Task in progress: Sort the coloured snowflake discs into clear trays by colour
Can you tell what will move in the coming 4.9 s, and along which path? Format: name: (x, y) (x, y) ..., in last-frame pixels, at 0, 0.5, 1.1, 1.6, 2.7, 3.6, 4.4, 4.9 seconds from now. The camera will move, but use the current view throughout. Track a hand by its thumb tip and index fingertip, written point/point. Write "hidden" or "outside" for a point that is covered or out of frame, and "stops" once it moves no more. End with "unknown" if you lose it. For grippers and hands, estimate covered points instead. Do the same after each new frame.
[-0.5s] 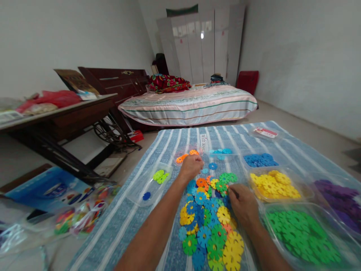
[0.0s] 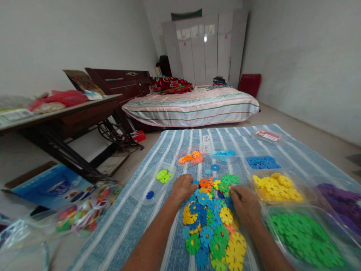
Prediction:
small blue snowflake disc: (215, 167) (215, 167) (215, 167) (215, 167) hidden (245, 154) hidden hidden
light blue snowflake disc: (195, 183) (197, 176) (224, 157) hidden hidden hidden hidden hidden
left hand: (196, 186)/(193, 186) (196, 180)/(193, 182) (222, 152)/(221, 155) (208, 172)/(207, 171) (216, 163)/(214, 163) (243, 153)/(243, 149) (225, 181)/(224, 178) (230, 174)/(226, 173)

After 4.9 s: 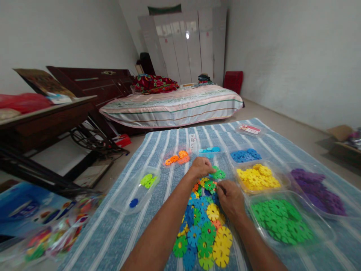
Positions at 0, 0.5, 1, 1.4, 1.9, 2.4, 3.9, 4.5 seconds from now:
left hand: (216, 172)/(212, 172) (216, 169)/(216, 169) (212, 177)/(210, 175) (208, 147)/(207, 147) (216, 173)/(213, 172) (218, 176)/(216, 173) (209, 187)/(209, 185) (214, 176)/(216, 175)

